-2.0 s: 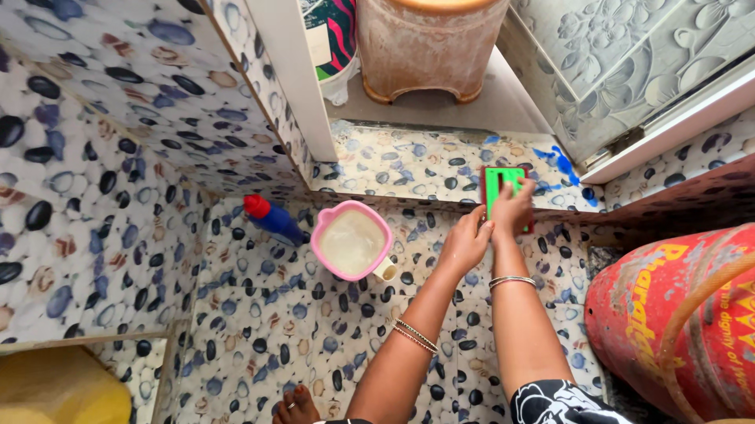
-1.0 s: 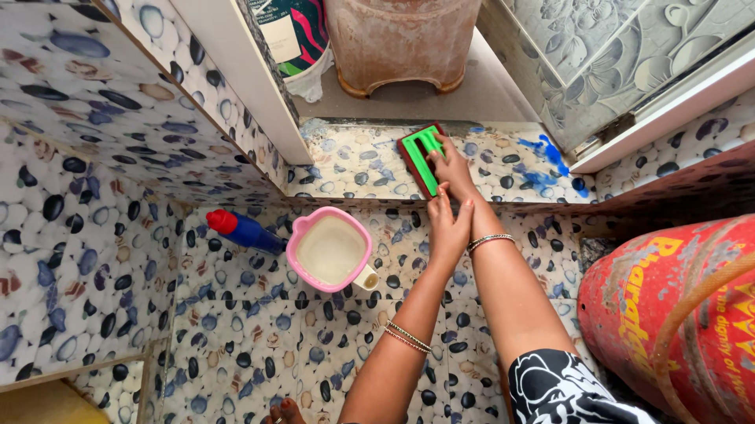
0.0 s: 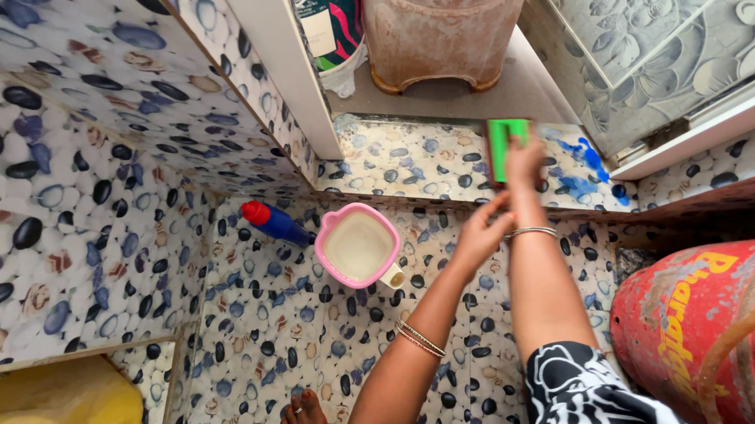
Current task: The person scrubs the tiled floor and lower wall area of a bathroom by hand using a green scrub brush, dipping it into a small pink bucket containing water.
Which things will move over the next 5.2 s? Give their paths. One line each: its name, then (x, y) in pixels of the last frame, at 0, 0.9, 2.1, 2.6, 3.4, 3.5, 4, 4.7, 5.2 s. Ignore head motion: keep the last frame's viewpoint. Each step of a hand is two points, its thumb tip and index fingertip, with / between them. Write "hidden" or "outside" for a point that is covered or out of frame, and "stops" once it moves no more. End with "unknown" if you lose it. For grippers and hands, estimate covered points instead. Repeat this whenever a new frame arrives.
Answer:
green scrub brush with red pad: (510, 150) (477, 150) (373, 138) (379, 137) (396, 164) (409, 160) (568, 169) (543, 203) (601, 207)
left hand: (511, 216)/(503, 192) (466, 202)/(450, 182) (384, 189)/(390, 175) (379, 187)/(394, 178) (438, 193)/(433, 192) (448, 192)/(443, 192) (584, 231)/(573, 204) (568, 252)/(544, 230) (621, 257)/(604, 232)
right hand: (515, 136)/(531, 120) (479, 135)/(491, 122) (357, 136)/(357, 114) (361, 136)/(360, 114) (396, 166)/(395, 144) (410, 159)/(413, 140) (578, 152)/(592, 138) (554, 189)/(556, 173) (627, 191)/(628, 180)

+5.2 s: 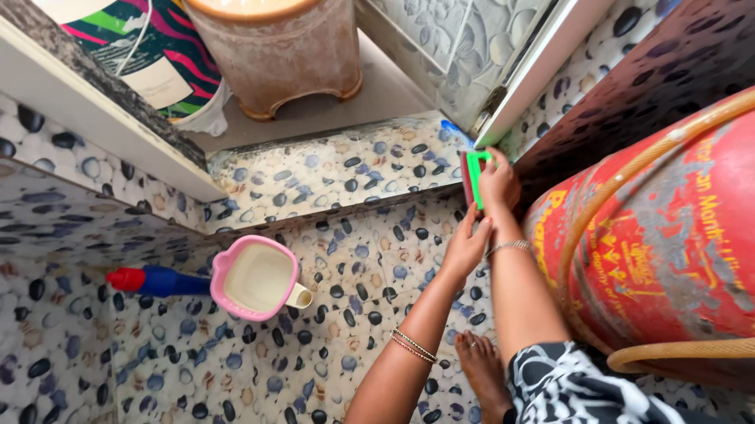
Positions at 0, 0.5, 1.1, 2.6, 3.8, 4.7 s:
green scrub brush with red pad: (477, 179) (472, 180) (428, 183) (437, 134) (399, 146) (376, 148)
left hand: (490, 219)/(477, 201) (487, 213)/(473, 199) (454, 207)/(438, 198) (443, 204)/(437, 189) (419, 204)/(412, 191) (390, 201)/(382, 186)
right hand: (490, 160)/(489, 150) (483, 162)/(482, 156) (433, 166)/(432, 158) (440, 118)/(435, 107) (397, 134)/(392, 122) (379, 139)/(375, 123)

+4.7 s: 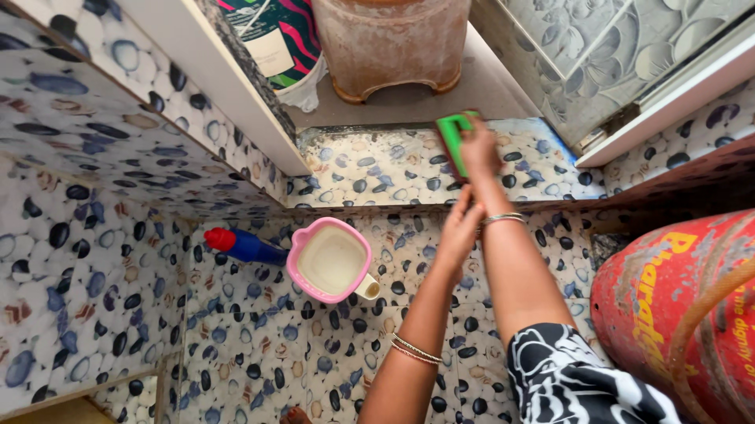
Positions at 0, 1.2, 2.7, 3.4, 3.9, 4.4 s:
green scrub brush with red pad: (462, 144) (403, 156) (520, 153) (536, 171) (581, 202) (439, 192)
left hand: (480, 205)/(470, 187) (419, 211)/(415, 193) (530, 230)/(521, 213) (543, 222)/(530, 203) (590, 266)/(575, 238) (466, 218)/(433, 215)
right hand: (468, 134)/(467, 117) (405, 147)/(398, 130) (526, 141)/(528, 122) (547, 157)/(553, 143) (597, 191)/(602, 177) (440, 186)/(435, 170)

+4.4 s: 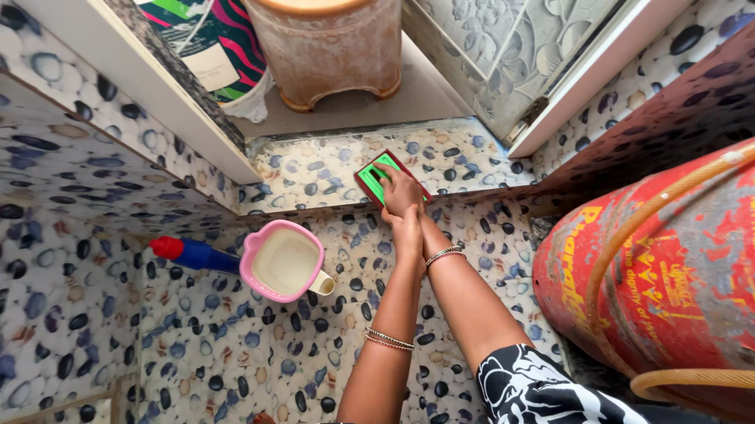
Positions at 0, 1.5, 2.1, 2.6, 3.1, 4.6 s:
green scrub brush with red pad: (387, 183) (474, 171) (295, 185) (424, 163) (283, 174) (425, 199)
left hand: (412, 204)/(385, 205) (470, 210)/(459, 194) (314, 211)/(304, 220) (336, 233)/(300, 236) (325, 257)/(317, 255) (328, 260)/(326, 255)
right hand: (388, 177)/(381, 162) (475, 159)/(479, 144) (286, 188)/(276, 174) (419, 149)/(420, 134) (276, 175)/(269, 160) (425, 187)/(422, 172)

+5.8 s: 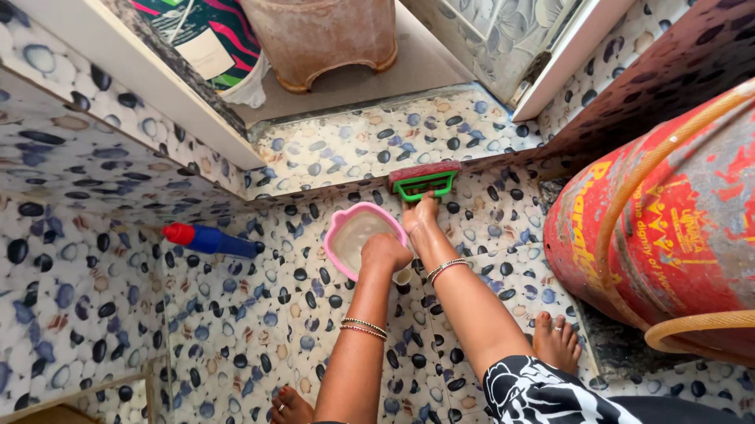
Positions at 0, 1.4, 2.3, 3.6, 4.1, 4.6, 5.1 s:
green scrub brush with red pad: (425, 181) (557, 146) (671, 34) outside (566, 113) (521, 150) (403, 170)
right hand: (438, 183)/(428, 176) (585, 154)/(586, 146) (675, 69)/(690, 56) outside (538, 111)/(568, 93) (531, 126)/(529, 133) (395, 153)/(402, 153)

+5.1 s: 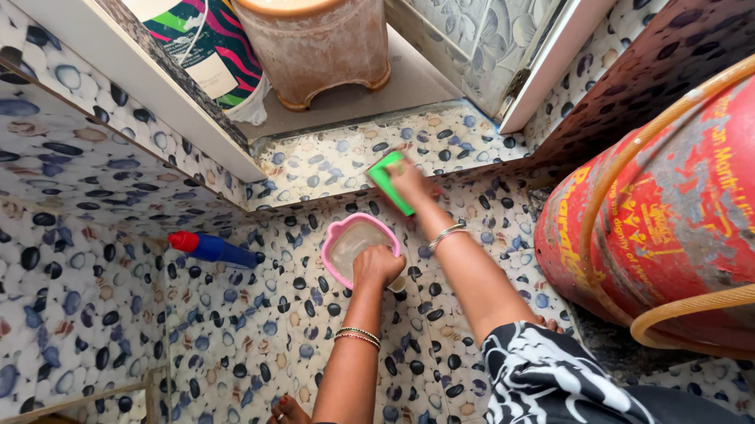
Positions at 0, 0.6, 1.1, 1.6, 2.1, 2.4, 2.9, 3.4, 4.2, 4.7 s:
green scrub brush with red pad: (399, 183) (454, 172) (465, 190) (463, 181) (478, 179) (518, 168) (421, 192) (451, 183) (443, 180) (354, 194)
small pink bucket (mug) with handle: (360, 249) (361, 247) (357, 246) (359, 248) (367, 250) (365, 249) (365, 250) (328, 264) (290, 271) (286, 269)
left hand: (399, 256)/(389, 257) (396, 256)/(390, 256) (399, 254)/(389, 256) (396, 256)/(389, 257) (402, 257)/(395, 257) (400, 256)/(393, 257) (402, 259)/(393, 258) (362, 274)/(357, 268) (326, 274)/(324, 271) (326, 269)/(323, 268)
right hand: (391, 166)/(397, 167) (451, 151)/(456, 153) (485, 192)/(485, 188) (472, 178)/(459, 172) (510, 159)/(492, 153) (536, 156)/(517, 150) (445, 180)/(434, 177) (441, 190)/(428, 184) (454, 170)/(437, 165) (358, 196)/(358, 189)

